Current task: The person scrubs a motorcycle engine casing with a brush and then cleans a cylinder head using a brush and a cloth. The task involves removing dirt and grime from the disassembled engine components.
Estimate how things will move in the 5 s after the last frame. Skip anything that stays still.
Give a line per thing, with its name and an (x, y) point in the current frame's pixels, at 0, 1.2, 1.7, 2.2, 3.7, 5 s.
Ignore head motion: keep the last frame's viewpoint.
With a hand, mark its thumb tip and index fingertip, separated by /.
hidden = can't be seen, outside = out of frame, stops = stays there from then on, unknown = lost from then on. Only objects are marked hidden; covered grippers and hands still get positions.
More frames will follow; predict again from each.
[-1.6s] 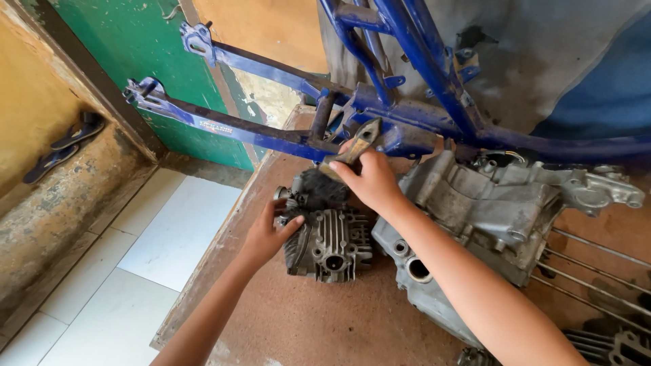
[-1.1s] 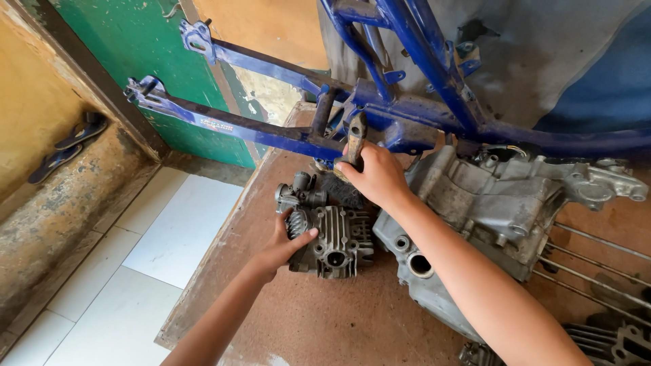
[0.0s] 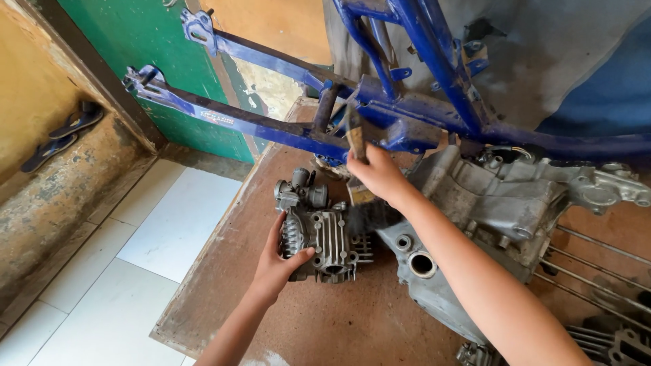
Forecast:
wooden-handled paint brush: (360, 178) (367, 211) (366, 216) (368, 214) (364, 210) (357, 159)
finned metal cylinder head: (325, 243) (321, 233) (327, 226) (326, 223) (327, 224) (335, 219)
left hand: (311, 252)/(286, 211) (317, 265)/(268, 209) (318, 261)/(286, 206) (318, 258)/(288, 203) (326, 223)/(325, 207) (327, 199)/(325, 194)
right hand: (347, 161)/(348, 166) (338, 218)/(352, 192) (344, 220)/(355, 189) (344, 219)/(359, 196) (336, 213)/(339, 199) (343, 162)/(347, 153)

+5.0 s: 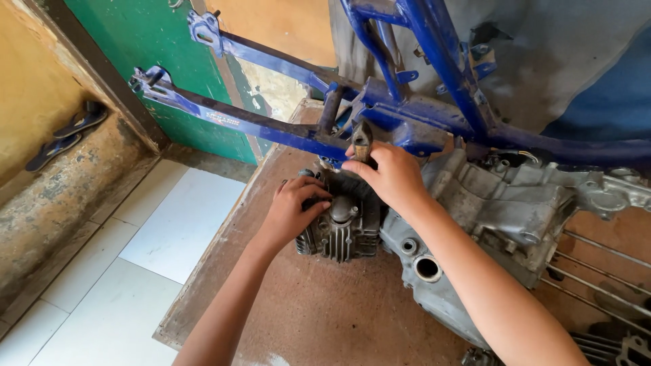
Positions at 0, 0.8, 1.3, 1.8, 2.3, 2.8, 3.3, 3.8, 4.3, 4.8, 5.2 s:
wooden-handled paint brush: (360, 163) (369, 153) (370, 155) (372, 154) (377, 153) (371, 154) (346, 163) (345, 163) (340, 161) (325, 137) (309, 149)
left hand: (329, 203)/(328, 198) (340, 189)/(335, 182) (353, 220)/(351, 218) (327, 189)/(329, 185) (308, 177)/(303, 155) (350, 176)/(353, 153) (302, 143)/(312, 132) (303, 142)/(314, 134) (313, 146)/(322, 135) (324, 160)/(320, 144) (309, 170)/(303, 145)
right hand: (346, 166)/(350, 156) (355, 158)/(358, 147) (356, 161)/(359, 151) (358, 157)/(361, 149) (362, 148)/(367, 138) (360, 173)/(367, 141) (336, 177)/(337, 153) (334, 175)/(336, 158) (338, 168)/(342, 151) (351, 172)/(362, 139) (355, 201)/(354, 189)

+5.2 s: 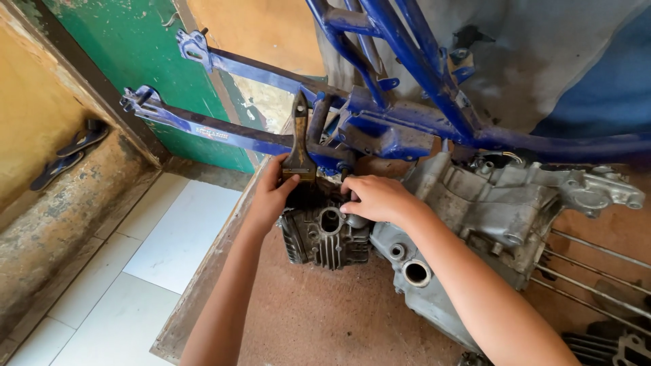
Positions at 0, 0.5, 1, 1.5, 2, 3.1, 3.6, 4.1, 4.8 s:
wooden-handled paint brush: (299, 158) (310, 159) (309, 160) (305, 164) (306, 170) (303, 161) (303, 159) (283, 167) (283, 161)
finned metal cylinder head: (324, 230) (331, 235) (332, 238) (334, 240) (328, 241) (322, 237) (325, 239) (325, 237) (326, 234)
left hand: (299, 178)/(293, 154) (307, 182)/(298, 164) (308, 183)/(295, 165) (307, 185)/(293, 165) (313, 200)/(295, 172) (306, 184)/(289, 164) (308, 185)/(292, 164) (296, 185)/(278, 170) (299, 181)/(280, 163)
right hand: (346, 207)/(345, 195) (345, 209)/(344, 195) (340, 208)/(343, 200) (336, 211)/(343, 208) (337, 214)/(344, 215) (343, 213)/(338, 209) (342, 217)/(335, 210) (342, 213)/(336, 206) (345, 213)/(339, 205)

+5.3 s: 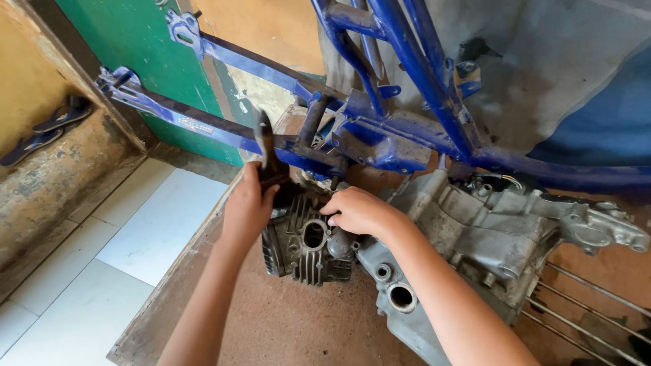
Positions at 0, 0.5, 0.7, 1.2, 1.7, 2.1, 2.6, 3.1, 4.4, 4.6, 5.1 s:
wooden-handled paint brush: (271, 168) (279, 166) (278, 166) (304, 181) (330, 172) (317, 184) (310, 189) (309, 191) (309, 196) (316, 189) (312, 199)
left hand: (277, 189)/(259, 167) (289, 185)/(272, 166) (290, 185)/(271, 165) (309, 197)/(299, 174) (292, 176)/(294, 160) (283, 161)/(296, 161) (285, 161)/(276, 150) (287, 165)/(296, 160) stops
right hand: (328, 222)/(322, 213) (327, 223)/(321, 214) (330, 215)/(326, 213) (307, 188)/(308, 141) (321, 165)/(330, 156) (308, 181)/(315, 169) (300, 191)/(300, 178) (299, 190)/(301, 174) (295, 193)/(294, 181) (304, 185)/(302, 173) (297, 195)/(295, 184)

